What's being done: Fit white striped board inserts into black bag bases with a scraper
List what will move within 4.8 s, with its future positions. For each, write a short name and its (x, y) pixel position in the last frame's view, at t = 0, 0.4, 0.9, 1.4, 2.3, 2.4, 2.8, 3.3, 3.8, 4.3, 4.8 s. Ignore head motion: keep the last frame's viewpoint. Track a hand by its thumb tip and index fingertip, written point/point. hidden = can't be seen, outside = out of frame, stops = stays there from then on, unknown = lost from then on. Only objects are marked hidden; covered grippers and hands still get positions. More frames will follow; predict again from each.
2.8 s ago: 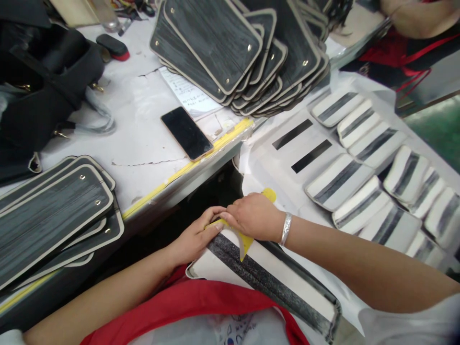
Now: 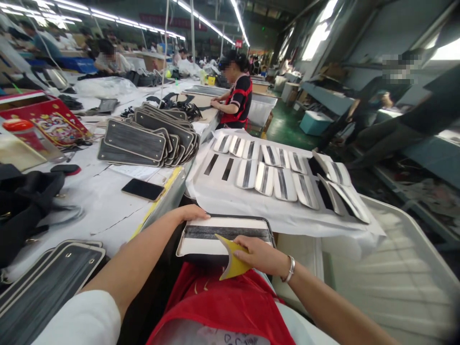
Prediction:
yellow plastic scraper: (236, 259) (250, 265) hidden hidden (203, 270) (204, 282) (188, 291) (160, 287) (162, 281) (162, 278) (157, 275)
left hand: (208, 217)/(206, 219) (230, 209)/(232, 203) unknown
right hand: (236, 252)/(233, 250) (251, 252)/(245, 253) unknown

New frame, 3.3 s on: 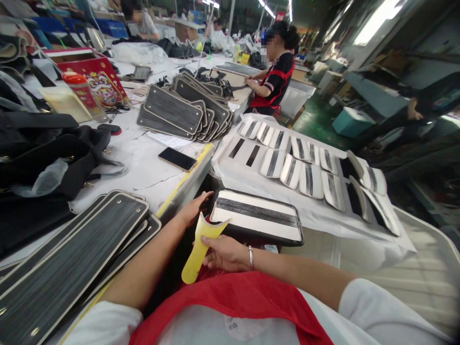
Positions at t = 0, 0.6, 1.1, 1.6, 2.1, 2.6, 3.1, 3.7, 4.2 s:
yellow plastic scraper: (201, 245) (200, 241) (200, 239) (195, 236) (203, 237) (204, 241) (209, 238) (210, 234) (213, 235)
right hand: (202, 239)/(195, 246) (202, 233)/(198, 238) (201, 230)/(196, 236) (199, 229)/(193, 231) (204, 229)/(199, 234) (203, 238)/(199, 244) (206, 233)/(202, 238) (208, 228)/(203, 231) (214, 228)/(206, 236)

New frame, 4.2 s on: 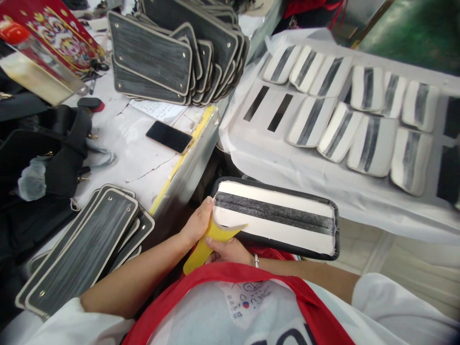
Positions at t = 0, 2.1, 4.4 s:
yellow plastic scraper: (207, 242) hidden (206, 168)

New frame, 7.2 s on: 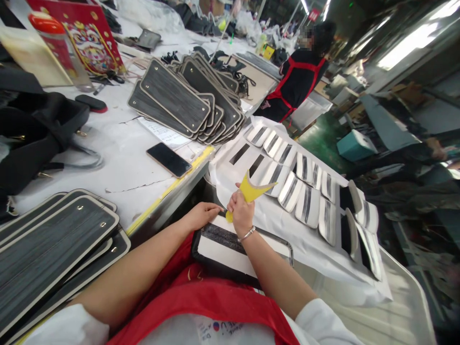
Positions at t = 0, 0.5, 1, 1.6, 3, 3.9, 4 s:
yellow plastic scraper: (245, 195) (200, 191) (151, 188) stops
black bag with white striped insert: (241, 249) (233, 257) (234, 261) (252, 258) (250, 263) stops
black base panel with metal studs: (47, 254) (47, 254) (47, 254) (47, 254) (15, 264) (157, 303) (190, 298)
left hand: (221, 209)/(224, 213) (219, 213)/(221, 213) (217, 214)/(219, 210) (227, 260)/(225, 222) (30, 247)/(50, 229) unknown

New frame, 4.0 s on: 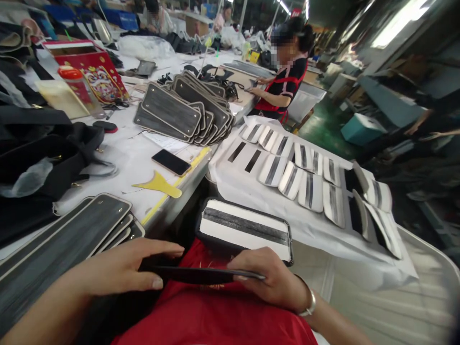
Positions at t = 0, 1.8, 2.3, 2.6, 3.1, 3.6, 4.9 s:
black base panel with metal studs: (201, 275) (212, 230) (211, 231) (214, 234) (242, 242) (250, 243) (251, 234)
right hand: (237, 278)/(226, 277) (298, 251)/(303, 260) (295, 243)/(298, 253) (297, 242)/(300, 252) (291, 238)/(297, 252) (287, 237)/(295, 253) (282, 237)/(293, 251)

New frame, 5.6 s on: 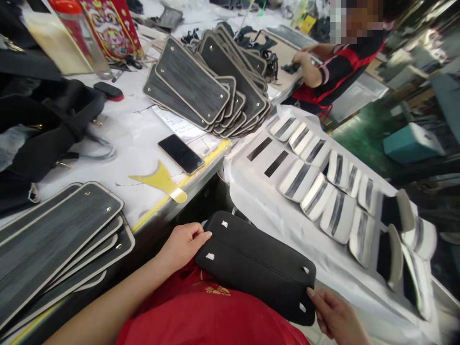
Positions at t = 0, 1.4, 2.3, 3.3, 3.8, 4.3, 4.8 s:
black base panel with metal studs: (257, 265) (258, 268) (282, 274) (269, 287) (275, 283) (275, 277) (272, 273)
right hand: (305, 286)/(316, 309) (316, 298)/(318, 312) (320, 303)/(324, 316) (323, 317)/(326, 342) (331, 313)/(328, 340) (321, 306)/(330, 331) (320, 306)/(328, 331)

